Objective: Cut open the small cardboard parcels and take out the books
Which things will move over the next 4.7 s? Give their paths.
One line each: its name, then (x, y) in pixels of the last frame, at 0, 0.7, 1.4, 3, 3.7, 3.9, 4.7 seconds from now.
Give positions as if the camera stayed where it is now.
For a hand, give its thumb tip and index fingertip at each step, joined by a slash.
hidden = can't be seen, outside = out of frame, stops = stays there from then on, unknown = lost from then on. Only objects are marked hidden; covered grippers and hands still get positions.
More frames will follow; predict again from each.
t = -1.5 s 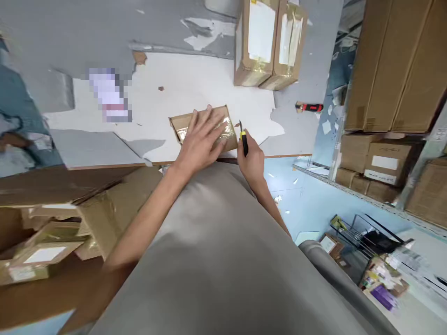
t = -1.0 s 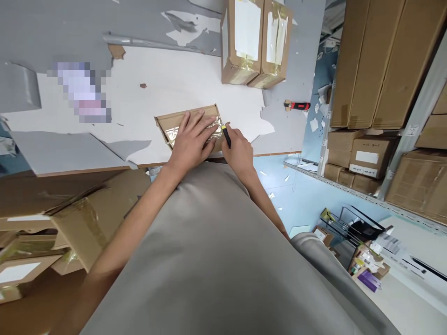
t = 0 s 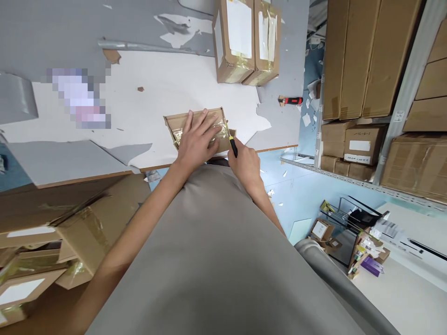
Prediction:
black and yellow utility knife: (233, 145) (239, 149) (225, 136) (242, 121) stops
left hand: (220, 138)/(225, 126) (220, 140)/(224, 127) (217, 137)/(223, 128) (162, 129)/(159, 122) (181, 159)/(159, 132) (179, 157)/(164, 133) (184, 156)/(171, 131)
right hand: (233, 150)/(230, 143) (239, 152)/(235, 140) (229, 143)/(229, 134) (221, 133)/(222, 124) (220, 102)/(218, 101) (219, 108)/(219, 111) (232, 134)/(228, 118)

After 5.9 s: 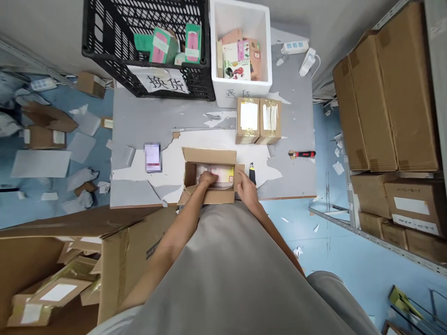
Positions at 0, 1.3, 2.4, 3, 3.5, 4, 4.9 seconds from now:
yellow and pink children's book: (219, 175) (187, 94) (184, 112) (182, 103) (183, 120) (178, 130) (220, 125)
left hand: (223, 177)/(218, 176) (50, 103)/(97, 109) outside/(68, 135) (30, 158)/(44, 131) (7, 156)/(35, 121) outside (162, 123)/(182, 140)
right hand: (240, 183)/(235, 171) (122, 110)/(142, 98) outside/(77, 116) outside/(73, 129) (5, 156)/(82, 131) (38, 157)/(79, 148) (221, 128)/(221, 139)

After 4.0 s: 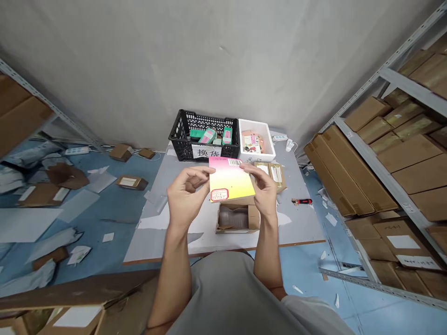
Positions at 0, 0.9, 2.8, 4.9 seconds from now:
yellow and pink children's book: (230, 179) (247, 178) (250, 140) (250, 140)
left hand: (215, 178)/(205, 182) (258, 169)/(252, 180) (222, 216)/(218, 223) outside
right hand: (247, 174)/(243, 175) (282, 170)/(273, 178) unknown

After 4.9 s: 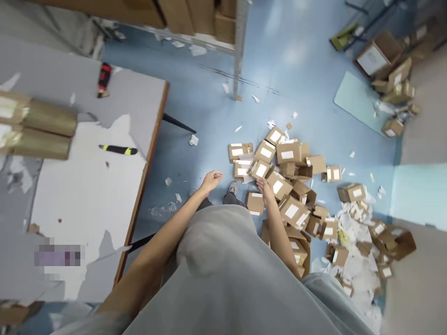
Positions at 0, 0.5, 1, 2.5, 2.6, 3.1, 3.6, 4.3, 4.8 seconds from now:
taped cardboard parcel with torn label: (38, 114) (38, 114) (38, 114) (98, 180) (98, 194) (125, 196) (118, 193) (122, 193) (112, 196)
left hand: (224, 176)/(223, 175) (124, 194)/(127, 187) (30, 226)/(26, 217) (59, 220)/(45, 219) (65, 223)/(53, 224) (102, 228)/(94, 228) unknown
right hand: (256, 172)/(254, 174) (158, 166)/(166, 167) (38, 154)/(58, 146) (47, 182)/(10, 165) (60, 190)/(12, 182) (91, 200)/(67, 179) (76, 195)/(81, 187) (99, 186)/(103, 184) (53, 189)/(76, 182)

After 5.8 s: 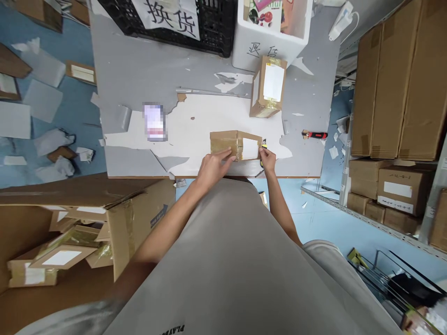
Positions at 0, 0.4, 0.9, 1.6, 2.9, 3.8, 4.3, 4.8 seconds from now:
black and yellow utility knife: (264, 146) (264, 146) (264, 146) (264, 146) (264, 146) (264, 146) (259, 148) (242, 149)
taped cardboard parcel with torn label: (236, 147) (219, 147) (198, 148) (221, 152) (218, 141) (221, 141) (217, 142) (215, 149)
taped cardboard parcel with white label: (268, 87) (268, 87) (268, 87) (268, 87) (266, 86) (250, 81) stops
left hand: (234, 157)/(235, 152) (198, 150)/(198, 154) (173, 154)/(173, 153) (201, 159)/(200, 158) (217, 128)/(211, 111) (210, 127)/(203, 114) (198, 145)/(193, 139) (196, 152)/(197, 145)
right hand: (260, 145)/(257, 149) (242, 146)/(241, 148) (193, 149)/(194, 152) (242, 148)/(245, 154) (251, 104)/(270, 97) (253, 120)/(265, 114) (256, 152)/(256, 150) unknown

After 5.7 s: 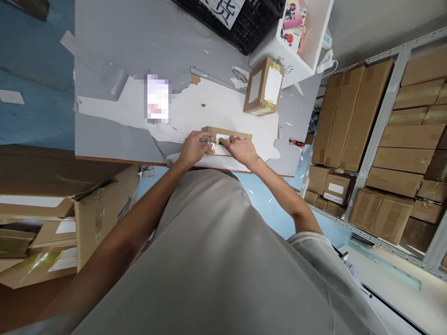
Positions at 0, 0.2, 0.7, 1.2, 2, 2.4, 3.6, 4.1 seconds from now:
black and yellow utility knife: (229, 142) (228, 142) (265, 147) (253, 153) (261, 148) (255, 154) (237, 149) (235, 155)
taped cardboard parcel with torn label: (227, 143) (228, 143) (227, 142) (216, 141) (240, 144) stops
left hand: (210, 145)/(211, 136) (211, 145)/(210, 136) (208, 143)/(208, 134) (197, 141)/(193, 132) (225, 134)/(223, 134) (231, 135)/(229, 130) (233, 135)/(230, 132) (230, 137)/(228, 134)
right hand: (229, 145)/(222, 142) (230, 144)/(223, 142) (261, 148)/(257, 146) (250, 146)/(246, 149) (259, 149)/(254, 143) (252, 154)/(248, 146) (233, 150)/(232, 151) (235, 161)/(230, 162)

